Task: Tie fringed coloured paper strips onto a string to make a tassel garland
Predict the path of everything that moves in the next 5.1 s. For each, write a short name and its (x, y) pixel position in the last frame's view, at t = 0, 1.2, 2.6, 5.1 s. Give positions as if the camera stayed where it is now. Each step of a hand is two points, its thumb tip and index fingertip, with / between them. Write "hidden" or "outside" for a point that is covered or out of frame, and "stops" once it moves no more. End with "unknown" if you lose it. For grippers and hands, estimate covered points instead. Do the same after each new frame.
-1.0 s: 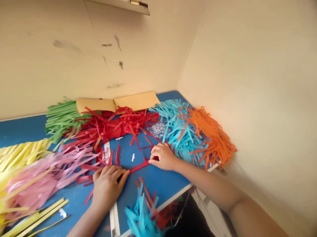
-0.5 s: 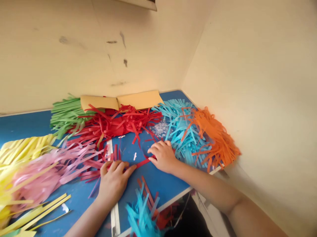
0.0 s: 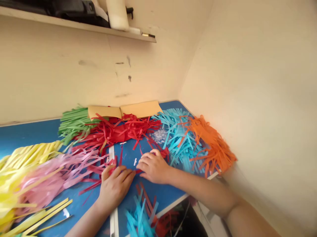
left hand: (131, 173)/(136, 172) (123, 180)/(133, 176) (130, 175)/(128, 179) unknown
right hand: (140, 171)/(139, 166) (162, 153)/(161, 154) (149, 168)/(151, 169) (162, 145)/(161, 147)

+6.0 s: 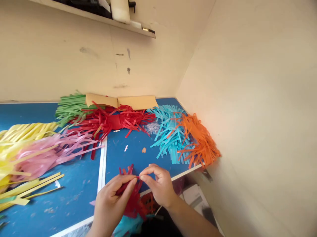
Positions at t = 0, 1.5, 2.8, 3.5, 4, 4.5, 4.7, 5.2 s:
red fringed paper tassel: (133, 197) (138, 194) (131, 193) (133, 188) (132, 195) (132, 204) (133, 209) (131, 210)
white string: hidden (163, 208) (163, 201) (188, 181) (204, 177) (159, 162) (156, 165) (153, 167)
blue and orange tassel garland: (130, 224) (130, 224) (130, 224) (117, 196) (119, 215) outside stops
left hand: (136, 179)/(136, 179) (144, 191)/(146, 189) (144, 196)/(139, 193) (165, 198)/(158, 206) unknown
right hand: (141, 175)/(139, 178) (148, 186)/(147, 190) (169, 196)/(167, 195) (219, 167)/(211, 170) (254, 139)/(251, 142) (138, 189)/(135, 193) (139, 180)/(135, 182) (142, 182)/(141, 183)

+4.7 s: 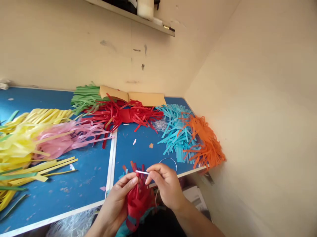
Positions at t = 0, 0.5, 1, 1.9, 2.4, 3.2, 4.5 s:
red fringed paper tassel: (139, 197) (138, 199) (139, 199) (137, 188) stops
pink fringed paper tassel: (62, 138) (62, 138) (62, 138) (62, 138) (62, 138) (73, 136) hidden
bunch of pink fringed paper: (54, 142) (54, 142) (54, 142) (54, 142) (54, 142) (54, 142) (40, 116)
white string: (166, 159) (163, 161) (165, 159) (186, 148) (196, 143) stops
blue and orange tassel garland: (130, 225) (129, 224) (126, 227) (113, 206) (116, 194) stops
left hand: (139, 180)/(136, 175) (138, 178)/(135, 173) (140, 179)/(132, 181) (153, 210)/(150, 209) unknown
right hand: (150, 170)/(146, 172) (153, 173)/(151, 174) (149, 177)/(147, 179) unknown

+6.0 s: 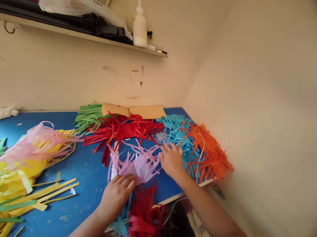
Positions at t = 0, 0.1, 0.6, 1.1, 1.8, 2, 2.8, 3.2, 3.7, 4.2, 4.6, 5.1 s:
pink fringed paper tassel: (140, 169) (136, 165) (133, 156) (137, 162) (139, 167) (141, 166) (140, 166) (144, 166) (144, 162) stops
left hand: (131, 182)/(136, 182) (130, 176)/(133, 177) (128, 165)/(128, 162) (129, 176)/(135, 175) (135, 178)/(133, 176) (133, 169)/(130, 173) (133, 166)/(130, 166) (137, 174)/(138, 172) (136, 166)/(135, 167) (136, 161)/(130, 169) (135, 163)/(139, 163) (136, 164)/(139, 164)
right hand: (158, 157)/(157, 153) (159, 159)/(156, 155) (158, 157)/(157, 153) (125, 198)/(121, 192) (148, 172)/(150, 175) (149, 165)/(153, 170) (149, 161)/(152, 162) (152, 174)/(146, 168) (148, 161)/(150, 163) (148, 159)/(151, 161) (147, 163)/(148, 164) (144, 164)/(146, 164)

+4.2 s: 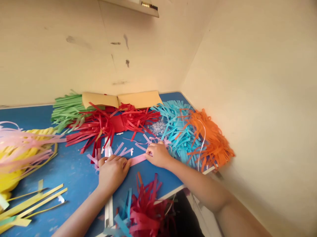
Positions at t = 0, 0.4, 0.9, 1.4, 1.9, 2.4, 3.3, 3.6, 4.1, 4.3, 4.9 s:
pink fringed paper tassel: (138, 159) (139, 158) (137, 160) (141, 161) (140, 161) (138, 162) (143, 161) (141, 161) (154, 212) (148, 231) (164, 232)
left hand: (130, 159)/(125, 167) (130, 160)/(134, 159) (131, 162)/(134, 162) (131, 164)/(129, 165) (130, 163)/(138, 160) (133, 164)/(136, 164) (131, 165)/(136, 164) (136, 166)/(141, 164) (129, 208)/(141, 202) (134, 215)/(144, 209) (137, 223)/(148, 215)
right hand: (145, 154)/(148, 155) (143, 159)/(145, 159) (140, 160)/(142, 159) (151, 156)/(152, 156) (146, 158)/(147, 159) (141, 159)/(143, 161) (151, 157)/(150, 157) (144, 160)/(146, 161) (139, 207)/(137, 200) (141, 220)/(143, 205) (153, 208)/(152, 207)

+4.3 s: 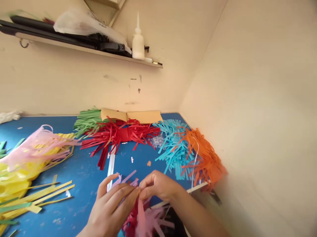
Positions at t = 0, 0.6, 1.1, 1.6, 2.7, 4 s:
pink fringed paper tassel: (142, 211) (153, 211) (148, 211) (134, 206) (138, 204) (139, 208)
left hand: (133, 196)/(141, 193) (136, 196)/(143, 196) (142, 194)/(147, 191) (128, 189)/(129, 192) (137, 184)/(138, 185) (139, 193)/(142, 192)
right hand: (138, 199)/(139, 195) (148, 191)/(147, 199) (145, 188)/(146, 187) (156, 150)/(153, 150) (140, 181)/(139, 182) (146, 188)/(145, 188)

